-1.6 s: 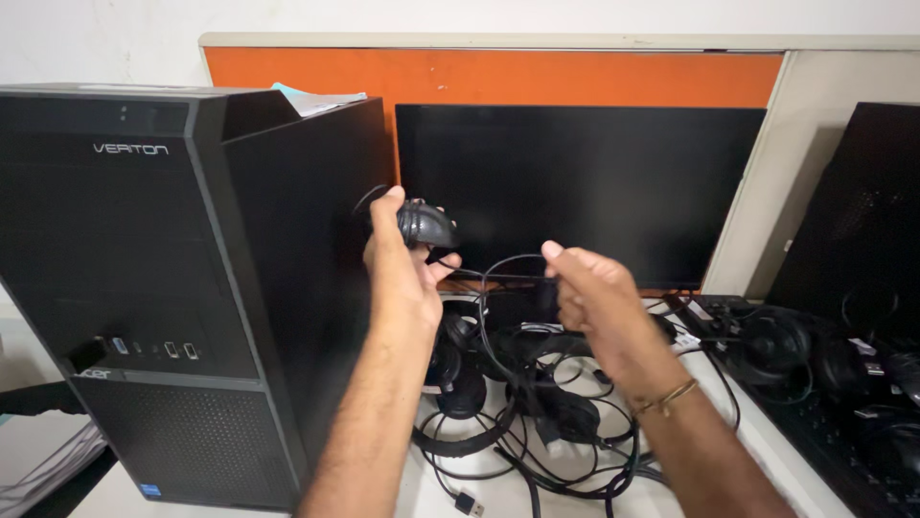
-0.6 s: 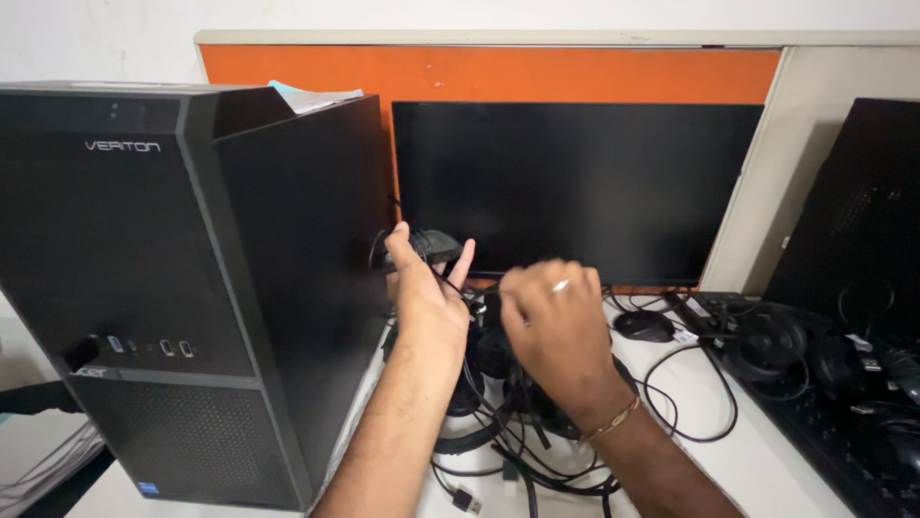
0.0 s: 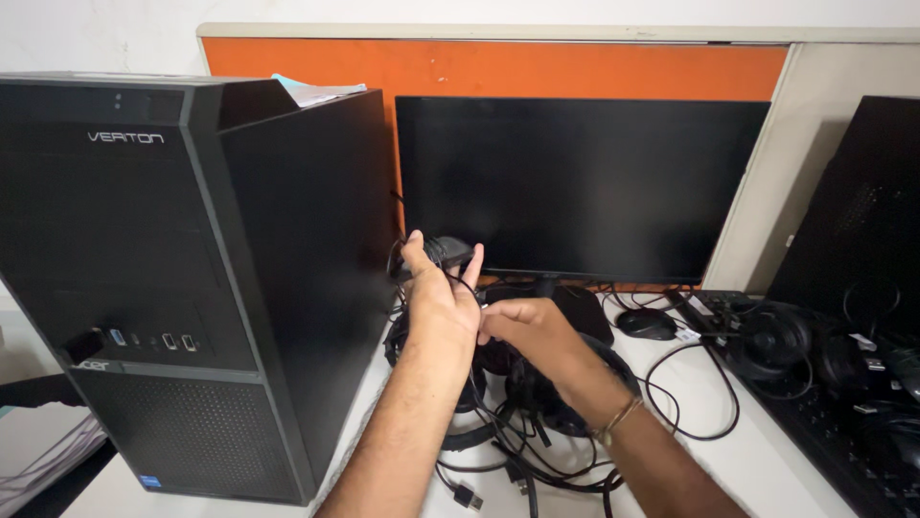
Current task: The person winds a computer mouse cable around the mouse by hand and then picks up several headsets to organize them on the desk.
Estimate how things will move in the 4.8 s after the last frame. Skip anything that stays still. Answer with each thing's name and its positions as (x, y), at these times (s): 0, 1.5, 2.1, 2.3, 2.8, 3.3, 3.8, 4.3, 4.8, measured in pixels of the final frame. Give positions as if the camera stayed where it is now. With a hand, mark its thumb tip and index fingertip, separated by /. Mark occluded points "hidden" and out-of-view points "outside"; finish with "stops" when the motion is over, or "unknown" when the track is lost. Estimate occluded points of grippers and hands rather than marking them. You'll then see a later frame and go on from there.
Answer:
black wired computer mouse: (438, 253) (470, 258) (469, 256) (465, 256) (466, 257) (468, 267) (478, 273) (472, 269) (470, 261)
left hand: (414, 232)/(430, 237) (466, 230)/(475, 250) (460, 224)/(475, 248) (455, 223)/(472, 250) (461, 224)/(472, 245) (473, 233)/(474, 262) (484, 239)/(493, 266) (467, 230)/(487, 264) (468, 228)/(481, 253)
right hand: (486, 323)/(480, 339) (522, 311)/(514, 315) (521, 302)/(516, 310) (534, 286)/(528, 292) (510, 316)/(519, 314) (519, 307)/(525, 305) (526, 293)/(530, 284) (526, 294)/(519, 286) (527, 280)/(520, 277)

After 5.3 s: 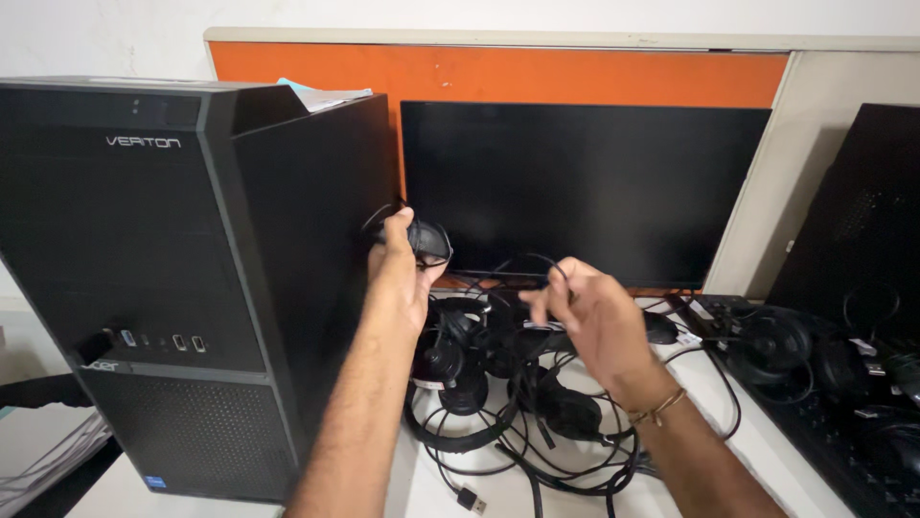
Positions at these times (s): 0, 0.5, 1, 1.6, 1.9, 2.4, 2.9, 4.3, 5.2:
black wired computer mouse: (423, 240) (424, 246) (435, 248) (471, 246) (461, 250) (472, 238) (464, 230) (504, 263) (433, 244)
left hand: (404, 207)/(420, 224) (419, 218)/(421, 225) (440, 225)/(432, 226) (496, 258)/(459, 229) (486, 260)/(450, 235) (502, 243)/(468, 227) (495, 229)/(465, 213) (498, 226)/(514, 239) (413, 201)/(449, 220)
right hand: (556, 283)/(549, 288) (585, 252)/(557, 268) (577, 259)/(562, 289) (622, 223)/(612, 245) (670, 218)/(669, 244) (513, 343)/(525, 344) (503, 336)/(500, 337) (521, 317)/(521, 313) (571, 295)/(573, 309)

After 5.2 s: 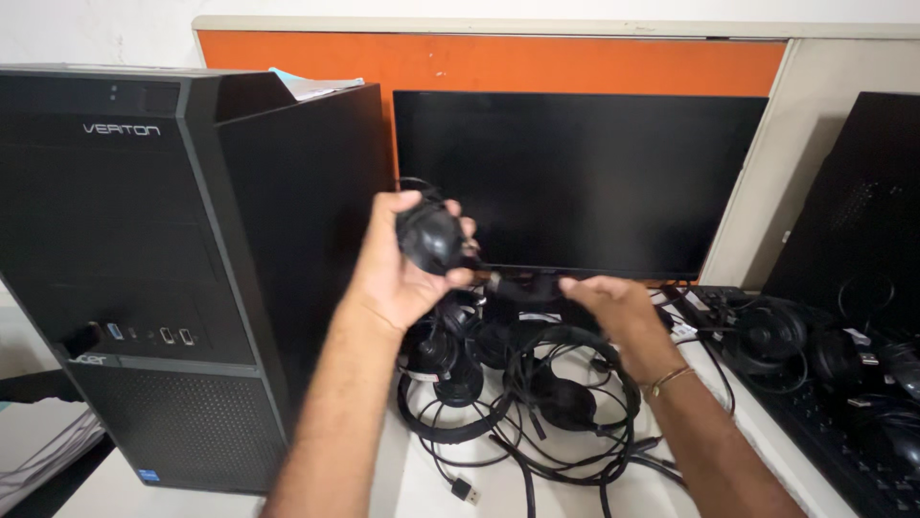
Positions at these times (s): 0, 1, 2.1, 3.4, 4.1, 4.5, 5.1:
black wired computer mouse: (430, 236) (488, 242) (523, 271) (494, 248) (516, 253) (519, 264) (539, 282)
left hand: (409, 193)/(445, 212) (475, 205)/(496, 227) (515, 230)/(540, 250) (479, 227)/(500, 240) (519, 232)/(527, 242) (512, 229)/(507, 243) (534, 302)/(545, 245)
right hand: (568, 288)/(570, 302) (507, 298)/(498, 307) (560, 247)/(553, 264) (496, 305)/(500, 304) (530, 267)/(548, 238) (530, 255)/(520, 239) (559, 258)/(550, 294)

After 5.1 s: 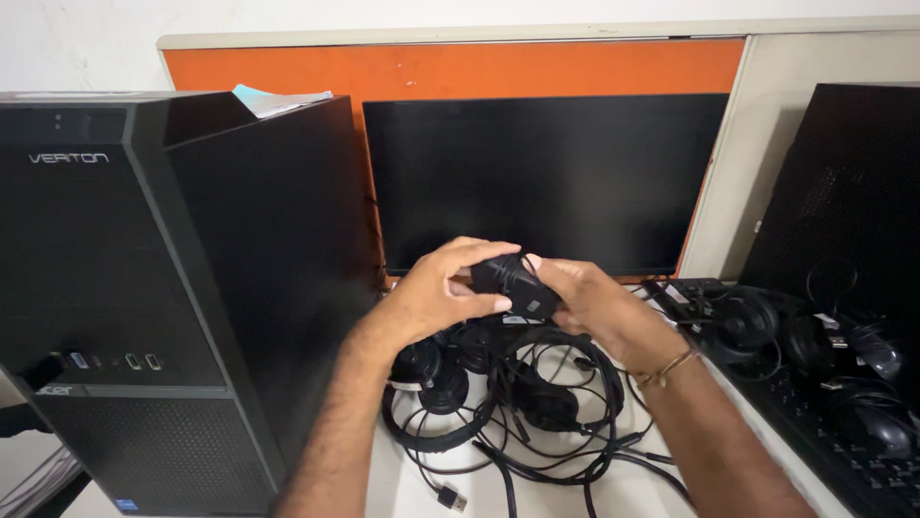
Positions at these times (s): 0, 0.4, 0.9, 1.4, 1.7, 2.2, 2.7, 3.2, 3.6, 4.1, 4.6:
black wired computer mouse: (513, 285) (521, 294) (513, 298) (486, 235) (472, 241) (504, 291) (513, 311) (469, 235) (467, 244) (519, 305) (502, 262)
left hand: (509, 305)/(516, 248) (530, 316)/(528, 260) (525, 313)/(524, 278) (488, 233)/(481, 215) (488, 245)/(459, 212) (507, 294)/(516, 268) (515, 318)/(528, 290) (466, 236)/(461, 219) (477, 251)/(461, 221) (519, 313)/(528, 282) (491, 254)/(504, 239)
right hand: (531, 260)/(526, 296) (543, 256)/(548, 298) (535, 249)/(527, 288) (508, 271)/(500, 301) (490, 286)/(495, 309) (539, 232)/(545, 261) (544, 232)/(559, 260) (481, 296)/(490, 313) (490, 272)/(502, 296) (545, 245)/(557, 268) (526, 261)/(508, 246)

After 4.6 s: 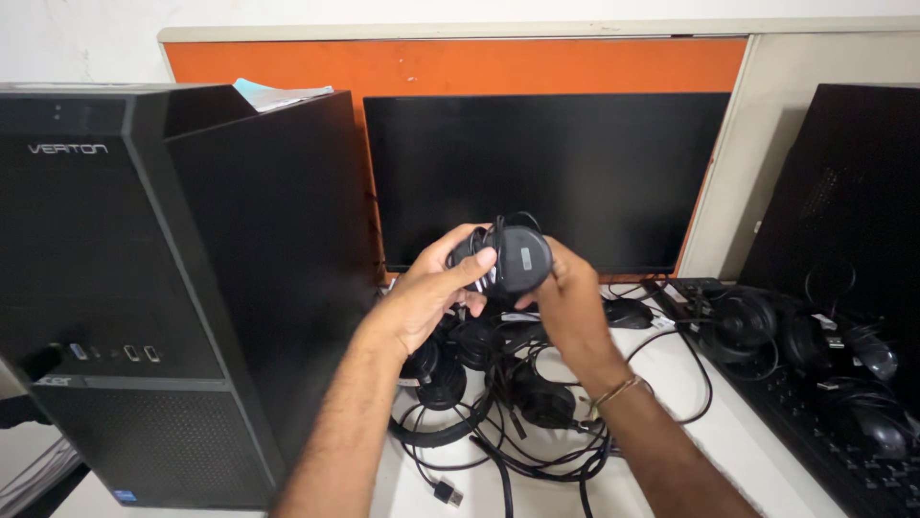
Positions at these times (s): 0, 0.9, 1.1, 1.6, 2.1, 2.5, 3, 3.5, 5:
black wired computer mouse: (502, 260) (498, 252) (500, 260) (499, 269) (504, 267) (509, 267) (530, 268) (603, 280) (751, 303)
left hand: (491, 252)/(504, 237) (500, 252)/(482, 225) (504, 255)/(481, 224) (516, 260)/(506, 261) (499, 238)/(512, 258) (492, 237)/(497, 243) (532, 284)/(526, 221) (592, 300)/(584, 265) (736, 314)/(728, 301)
right hand: (526, 259)/(508, 245) (520, 250)/(500, 249) (522, 258)/(505, 262) (520, 262)/(504, 256) (514, 256)/(505, 257) (507, 266)/(514, 253) (519, 290)/(531, 242) (592, 306)/(595, 257) (761, 316)/(746, 275)

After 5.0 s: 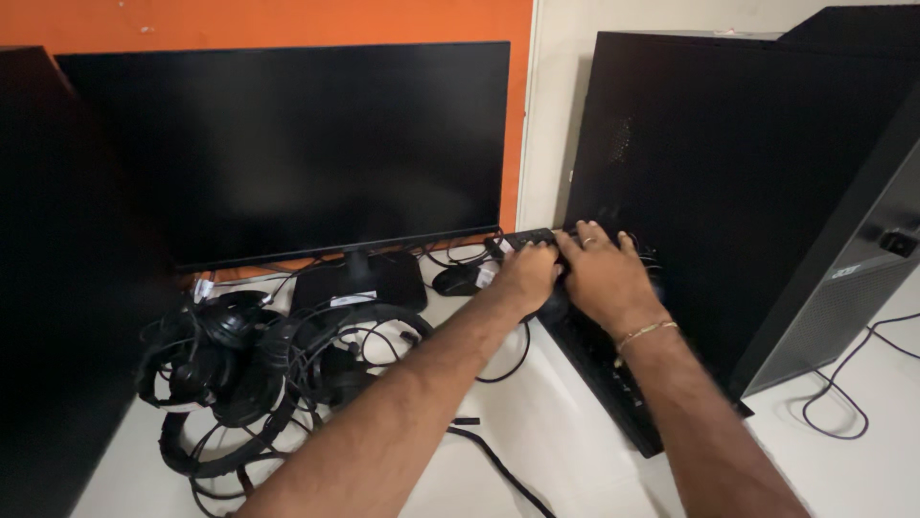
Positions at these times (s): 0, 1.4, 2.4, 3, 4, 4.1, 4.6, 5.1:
black wired computer mouse: (561, 259) (542, 258) (504, 266) stops
black headset with bundled cable: (201, 353) (201, 353) (201, 353) (201, 353) (201, 340) (215, 339) (208, 341) (191, 307)
left hand: (562, 270)/(556, 257) (541, 269)/(530, 234) (299, 285)/(305, 275) (236, 308)/(237, 291) (124, 345)/(123, 343) (149, 347)/(131, 348) (149, 359)/(144, 351) (96, 326)/(94, 290)
right hand: (576, 269)/(562, 231) (572, 264)/(563, 230) (304, 299)/(308, 283) (247, 323)/(276, 318) (237, 335)/(271, 330) (239, 335)/(273, 330) (240, 336)/(275, 329) (247, 332)/(269, 291)

